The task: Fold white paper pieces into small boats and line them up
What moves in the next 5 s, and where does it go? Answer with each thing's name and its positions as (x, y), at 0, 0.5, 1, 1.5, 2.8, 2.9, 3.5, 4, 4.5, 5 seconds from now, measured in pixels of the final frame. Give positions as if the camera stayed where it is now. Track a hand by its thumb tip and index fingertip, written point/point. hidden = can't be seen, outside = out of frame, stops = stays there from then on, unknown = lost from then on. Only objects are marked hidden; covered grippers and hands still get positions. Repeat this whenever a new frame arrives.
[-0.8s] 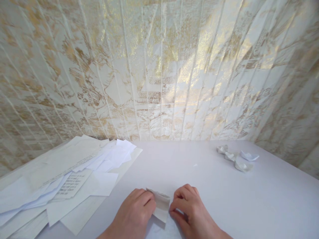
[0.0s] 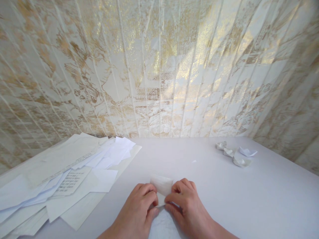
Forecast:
white folded paper: (161, 189) (160, 187) (160, 186) (160, 186) (159, 189) (159, 189) (163, 190) (162, 201) (161, 196) (160, 192)
left hand: (152, 210)/(157, 212) (154, 195)/(152, 208) (153, 196)/(150, 208) (153, 196)/(151, 209) (142, 208)/(150, 193) (141, 208)/(151, 185) (145, 201)/(149, 173) (145, 205)/(161, 197) (156, 215)/(158, 219) (156, 197)/(154, 210)
right hand: (168, 203)/(166, 207) (169, 196)/(168, 202) (170, 197)/(169, 202) (173, 197)/(170, 201) (169, 196)/(170, 175) (169, 197)/(169, 173) (176, 193)/(170, 168) (172, 198)/(155, 183) (176, 208)/(167, 208) (171, 196)/(170, 203)

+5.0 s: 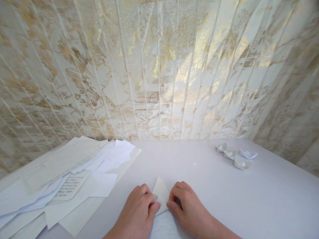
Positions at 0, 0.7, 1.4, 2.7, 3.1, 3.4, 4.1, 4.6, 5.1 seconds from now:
white folded paper: (160, 196) (161, 195) (162, 194) (160, 198) (160, 197) (162, 192) (159, 198) (156, 208) (156, 210)
left hand: (156, 202)/(154, 215) (155, 204)/(154, 214) (157, 208)/(166, 210) (141, 227)/outside (154, 206)/(154, 178) (156, 204)/(157, 175) (166, 194)/(165, 203) (167, 199)/(163, 197) (156, 177)/(157, 195)
right hand: (172, 200)/(170, 207) (172, 201)/(172, 207) (181, 204)/(179, 205) (176, 202)/(174, 205) (176, 202)/(173, 203) (173, 202)/(172, 202) (165, 196)/(173, 207) (162, 204)/(172, 215) (162, 205)/(173, 215)

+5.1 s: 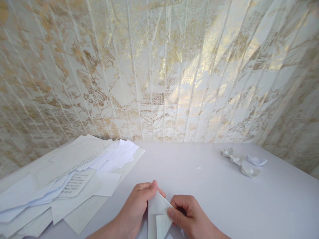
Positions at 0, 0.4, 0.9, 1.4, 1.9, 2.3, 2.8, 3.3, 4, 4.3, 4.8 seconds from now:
white folded paper: (159, 214) (162, 198) (163, 200) (167, 207) (171, 213) (166, 207) (167, 208) (166, 206) (165, 204) stops
left hand: (160, 180)/(161, 198) (171, 205)/(168, 197) (169, 197)/(171, 194) (154, 190)/(160, 171) (161, 209)/(163, 219) (156, 216)/(161, 218) (149, 217)/(163, 216) (149, 215)/(156, 219) (148, 213)/(161, 213) unknown
right hand: (165, 209)/(176, 220) (171, 197)/(178, 212) (172, 193)/(177, 208) (172, 195)/(178, 209) (176, 199)/(169, 195) (175, 228)/(173, 222) (178, 227)/(173, 221) (175, 226)/(174, 218) (172, 217)/(173, 216) (170, 218)/(173, 215) (169, 217)/(173, 213)

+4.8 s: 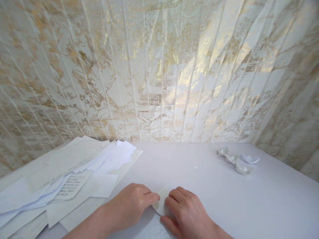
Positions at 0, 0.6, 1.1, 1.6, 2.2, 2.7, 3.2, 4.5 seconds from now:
white folded paper: (162, 202) (162, 198) (163, 204) (162, 208) (165, 208) stops
left hand: (147, 200)/(156, 205) (148, 196)/(157, 201) (158, 229)/(163, 218) (157, 224)/(164, 215) (159, 212)/(161, 218) (160, 205)/(156, 216) (157, 207)/(151, 215) (137, 215)/(157, 225)
right hand: (166, 216)/(170, 212) (171, 207)/(171, 217) (170, 213)/(169, 223) (172, 212)/(167, 220) (177, 207)/(175, 214) (176, 204)/(176, 212) (179, 205)/(182, 210) (181, 208)/(184, 207)

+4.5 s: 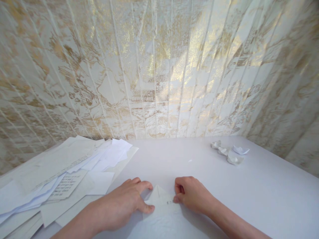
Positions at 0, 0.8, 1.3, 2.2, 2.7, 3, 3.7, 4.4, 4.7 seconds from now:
white folded paper: (161, 201) (161, 202) (157, 190) (160, 190) stops
left hand: (133, 209)/(153, 216) (153, 212)/(162, 187) (158, 184)/(154, 184) (150, 195)/(154, 202) (146, 197)/(148, 206) (141, 196)/(142, 202) (154, 194)/(149, 200) (157, 194)/(150, 199) (163, 195)/(151, 199)
right hand: (176, 200)/(179, 198) (174, 204)/(171, 197) (157, 205)/(158, 193) (173, 197)/(170, 204) (172, 193)/(172, 201) (172, 191)/(171, 199) (171, 190)/(171, 198) (171, 191)/(171, 198) (170, 193)/(171, 197)

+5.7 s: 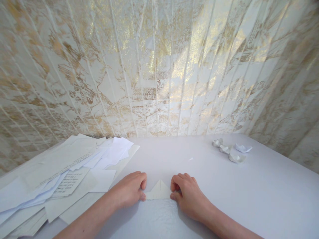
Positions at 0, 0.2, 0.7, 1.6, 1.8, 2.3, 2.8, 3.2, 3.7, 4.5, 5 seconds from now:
white folded paper: (159, 191) (160, 191) (163, 190) (160, 188) (161, 187) (161, 178) (161, 179) (155, 177) (164, 191) (164, 204) (165, 200)
left hand: (141, 196)/(142, 191) (137, 197)/(141, 192) (154, 198)/(153, 192) (158, 197)/(153, 199) (154, 194)/(148, 194) (165, 185)/(164, 183) (164, 183)/(166, 188) (156, 183)/(156, 192) (151, 193)/(148, 199) (163, 198)/(164, 190) (167, 191)/(158, 194)
right hand: (177, 194)/(174, 195) (177, 194)/(174, 194) (172, 195)/(169, 192) (169, 195)/(170, 199) (171, 192)/(173, 196) (166, 180)/(168, 191) (166, 183)/(163, 193) (164, 194)/(167, 179) (174, 186)/(168, 180) (171, 192)/(165, 190) (171, 193)/(168, 194)

